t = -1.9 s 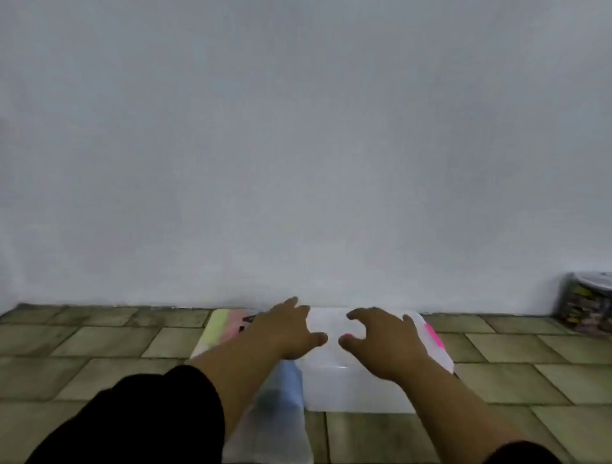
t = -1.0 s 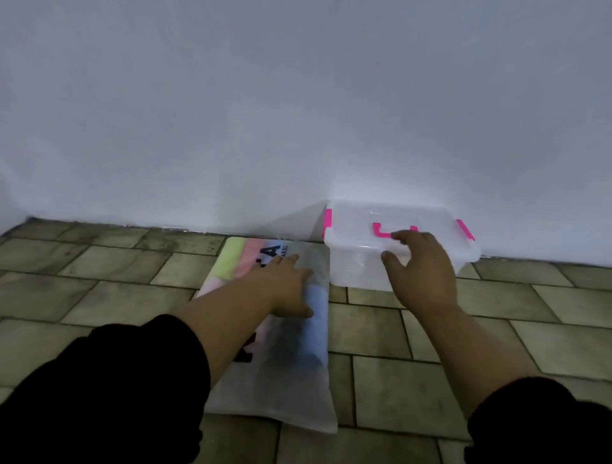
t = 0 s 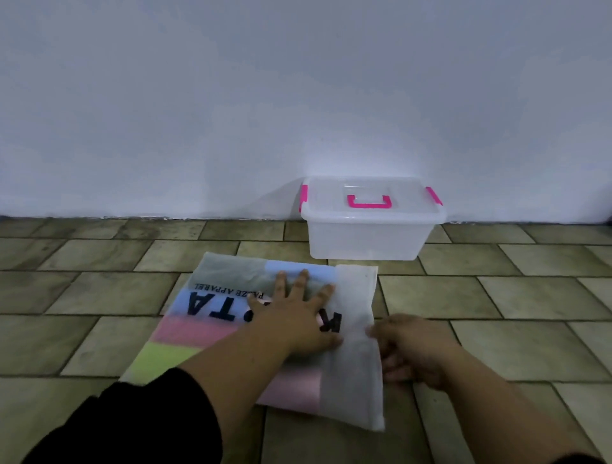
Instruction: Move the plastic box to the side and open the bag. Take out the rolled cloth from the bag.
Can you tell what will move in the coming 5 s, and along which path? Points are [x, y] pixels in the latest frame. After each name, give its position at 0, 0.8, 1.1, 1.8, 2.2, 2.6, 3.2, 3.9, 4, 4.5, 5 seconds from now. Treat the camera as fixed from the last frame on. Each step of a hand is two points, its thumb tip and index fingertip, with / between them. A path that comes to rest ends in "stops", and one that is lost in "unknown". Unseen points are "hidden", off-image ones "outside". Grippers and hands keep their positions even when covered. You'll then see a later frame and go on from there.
translucent KURTA zip bag: [268, 335] [251, 330] [250, 329] [255, 318] [257, 321] [250, 325] [239, 322] [259, 328] stops
light pink rolled cloth: hidden [284, 307] [284, 307] [284, 307] [284, 307] [284, 307] [284, 307] [320, 316] [320, 315] [321, 306] [424, 266]
dark green rolled cloth: [296, 287] [284, 284] stops
light pink rolled cloth: [287, 390] [291, 376] stops
dark green rolled cloth: [229, 267] [213, 267] stops
dark green rolled cloth: [220, 284] [204, 285] stops
left hand: [341, 336]/[332, 279] [383, 406]/[375, 374] [371, 386]/[361, 388] [362, 383]/[359, 371] [366, 308]/[363, 272] [271, 287]/[302, 274] [274, 316]/[279, 265] [309, 307]/[305, 270] [306, 305]/[303, 269] [310, 302]/[303, 273] [308, 300]/[300, 271]
right hand: [365, 333]/[367, 339] [374, 384]/[383, 394] [370, 394]/[377, 404] [354, 248]/[354, 255] [384, 288]/[372, 302] [323, 338]/[319, 348] [350, 361]/[341, 361] [327, 321]/[335, 327] [320, 319]/[327, 326] [316, 310]/[333, 309] [436, 281]/[449, 272]

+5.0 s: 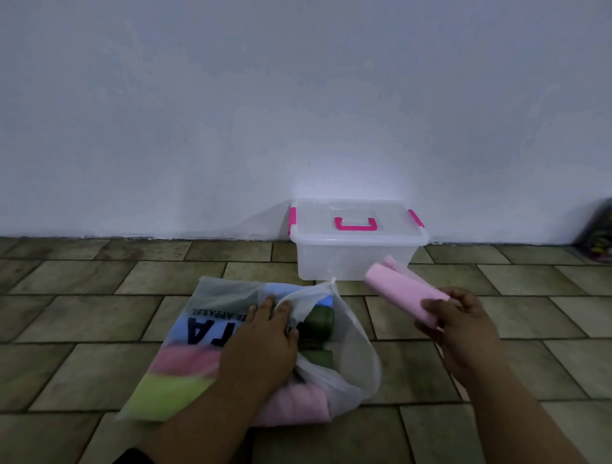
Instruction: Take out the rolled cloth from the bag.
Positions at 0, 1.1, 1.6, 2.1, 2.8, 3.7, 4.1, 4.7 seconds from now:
light pink rolled cloth: [409, 293] [353, 274] stops
dark green rolled cloth: [314, 323] [316, 321] [380, 297] [335, 293] stops
dark green rolled cloth: [314, 360] [314, 360] [314, 360] [314, 360] [368, 341] [368, 311] stops
blue rolled cloth: [298, 293] [298, 293] [298, 293] [298, 293] [298, 293] [307, 307] [298, 326] [414, 273]
left hand: [296, 324]/[288, 293] [290, 317]/[284, 281] [289, 325]/[284, 286] [299, 349]/[287, 289] [298, 348]/[282, 294] [303, 308]/[300, 266] [292, 325]/[299, 276] [286, 345]/[285, 288]
right hand: [421, 303]/[432, 295] [329, 335]/[334, 316] [394, 316]/[405, 304] [335, 336]/[331, 320] [397, 343]/[387, 321] [322, 332]/[312, 324] [303, 338]/[309, 312] [428, 291]/[442, 275]

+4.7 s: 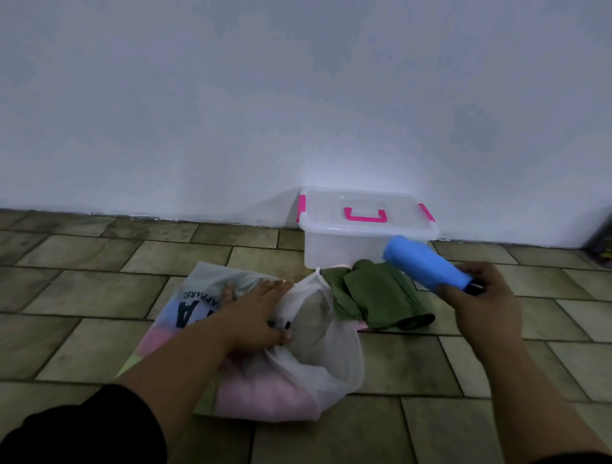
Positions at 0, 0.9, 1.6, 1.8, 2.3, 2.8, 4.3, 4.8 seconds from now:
translucent KURTA zip bag: [251, 342] [240, 340] [236, 345] [237, 343] [243, 343] [248, 343] [263, 326] [261, 345]
blue rolled cloth: [428, 265] [395, 286] stops
light pink rolled cloth: [266, 398] [266, 398] [288, 406] [286, 399] [313, 362] [360, 281] [363, 291] [363, 291]
blue rolled cloth: [182, 314] [182, 314] [182, 314] [182, 314] [182, 314] [182, 314] [241, 303] [253, 331]
red rolled cloth: [158, 342] [158, 342] [158, 342] [158, 342] [158, 342] [158, 342] [209, 367] [235, 440]
lime yellow rolled cloth: [134, 364] [134, 364] [134, 364] [134, 364] [134, 364] [134, 364] [196, 373] [205, 406]
left hand: [290, 331]/[292, 275] [271, 388]/[299, 311] [281, 374]/[280, 304] [283, 375]/[276, 301] [292, 371]/[272, 299] [293, 379]/[277, 307] [221, 219]/[223, 226] [240, 252]/[243, 262]
right hand: [437, 286]/[452, 270] [344, 357]/[330, 334] [306, 391]/[299, 355] [301, 399]/[297, 356] [337, 355]/[327, 334] [371, 302]/[375, 283] [325, 402]/[350, 347] [329, 396]/[348, 355]

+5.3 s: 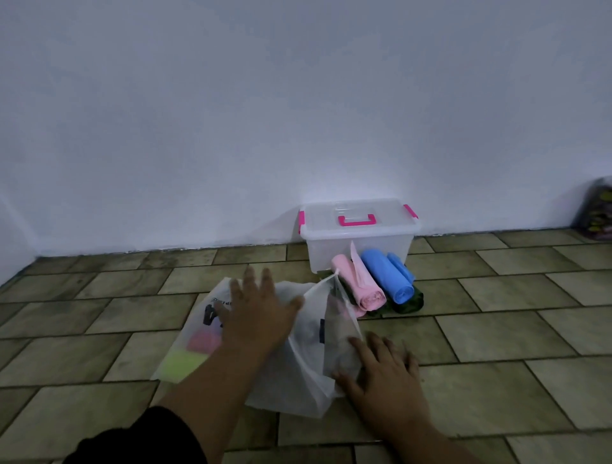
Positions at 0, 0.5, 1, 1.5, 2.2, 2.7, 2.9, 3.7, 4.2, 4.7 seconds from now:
translucent KURTA zip bag: [268, 340] [276, 341] [280, 332] [271, 310] [248, 334] [237, 335] [236, 336] [243, 337] [239, 338] [247, 336]
blue rolled cloth: [262, 309] [258, 307] [255, 305] [324, 321] [306, 338] [305, 332] [302, 331] [380, 334] stops
dark green rolled cloth: [242, 289] [242, 289] [242, 289] [242, 289] [242, 289] [242, 289] [242, 289] [242, 289] [305, 318] [425, 326]
red rolled cloth: [208, 342] [208, 342] [245, 329] [291, 336] [296, 351] stops
lime yellow rolled cloth: [184, 365] [184, 365] [226, 359] [247, 341] [213, 359] stops
left hand: [299, 293]/[262, 264] [255, 291]/[222, 276] [225, 263]/[232, 269] [205, 224]/[214, 223] [298, 316]/[286, 280] [287, 310]/[276, 284] [279, 311]/[270, 288] [279, 320]/[266, 292] [276, 320]/[265, 293] [281, 318]/[269, 292]
right hand: [336, 369]/[351, 331] [332, 374]/[346, 333] [331, 377]/[346, 336] [331, 377]/[345, 339] [334, 373]/[345, 339] [306, 352]/[303, 315] [304, 351]/[304, 316] [384, 345]/[393, 324] [315, 328]/[313, 306] [430, 347]/[447, 334]

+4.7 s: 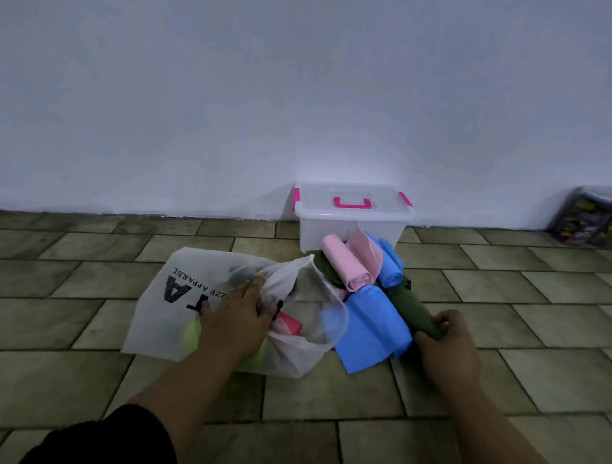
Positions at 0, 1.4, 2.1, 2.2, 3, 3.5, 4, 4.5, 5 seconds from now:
translucent KURTA zip bag: [234, 311] [215, 313] [214, 314] [212, 312] [205, 313] [212, 322] [213, 324] [220, 323] [229, 322]
red rolled cloth: [286, 324] [350, 315] [365, 329] stops
dark green rolled cloth: [249, 279] [249, 279] [260, 281] [262, 281] [274, 295] [277, 304] [276, 305] [330, 268] [348, 260]
left hand: [273, 295]/[260, 268] [251, 307]/[240, 268] [262, 285]/[246, 257] [256, 280]/[247, 260] [265, 297]/[268, 266] [259, 287]/[259, 275] [258, 290]/[253, 277] [251, 289]/[251, 283] [265, 345]/[253, 278]
right hand: [416, 332]/[433, 321] [363, 345]/[363, 322] [288, 333]/[306, 294] [288, 332]/[307, 292] [271, 298]/[276, 285] [278, 313]/[280, 293] [278, 315]/[283, 295] [350, 279]/[359, 265] [337, 280]/[349, 267]

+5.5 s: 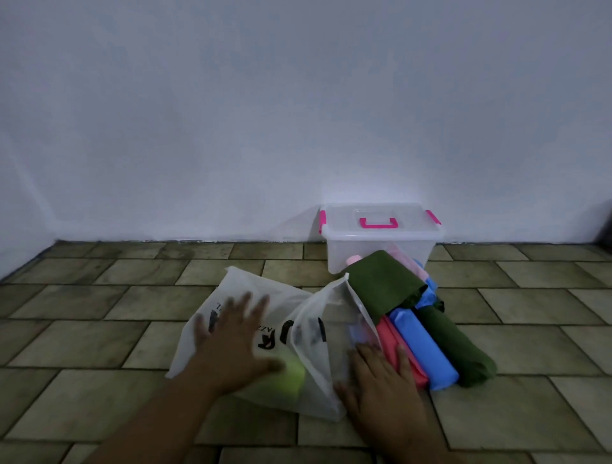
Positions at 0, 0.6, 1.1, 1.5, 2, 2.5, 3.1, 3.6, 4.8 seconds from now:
clear plastic box with pink handle: [379, 236] [379, 236] [379, 236] [379, 236] [379, 236] [379, 236] [379, 236] [379, 236] [352, 234]
translucent KURTA zip bag: [273, 340] [303, 296] [287, 325] [274, 328] [224, 297] [265, 297] [247, 273] stops
blue rolled cloth: [425, 292] [425, 292] [425, 292] [425, 292] [425, 292] [425, 292] [425, 292] [404, 273] [393, 291]
light pink rolled cloth: [355, 261] [355, 261] [355, 261] [355, 261] [355, 261] [355, 261] [355, 261] [350, 247] [329, 259]
blue rolled cloth: [423, 347] [423, 347] [423, 347] [423, 347] [423, 347] [423, 347] [423, 347] [379, 359] [354, 340]
dark green rolled cloth: [457, 344] [457, 344] [457, 344] [457, 344] [457, 344] [457, 344] [457, 344] [410, 355] [388, 342]
red rolled cloth: [400, 351] [400, 351] [400, 351] [400, 351] [400, 351] [400, 351] [400, 351] [352, 358] [325, 343]
dark green rolled cloth: [384, 283] [384, 283] [384, 283] [384, 283] [384, 283] [384, 283] [384, 283] [365, 279] [343, 291]
lime yellow rolled cloth: [273, 376] [294, 344] [315, 364] [325, 367] [342, 324] [340, 312] [335, 321] [315, 323] [300, 324]
left hand: [281, 355]/[260, 289] [249, 232]/[257, 231] [270, 302]/[246, 260] [310, 411]/[308, 336] [287, 289]/[244, 285] [315, 290]/[317, 270] [330, 262]/[308, 235] [359, 287]/[335, 271] [306, 212]/[296, 223]
right hand: [334, 375]/[347, 342] [340, 377]/[351, 339] [327, 389]/[344, 346] [326, 374]/[318, 343] [351, 365]/[353, 343] [329, 343]/[336, 326] [445, 266]/[449, 266] [391, 274]/[399, 274] [399, 213]/[411, 222]

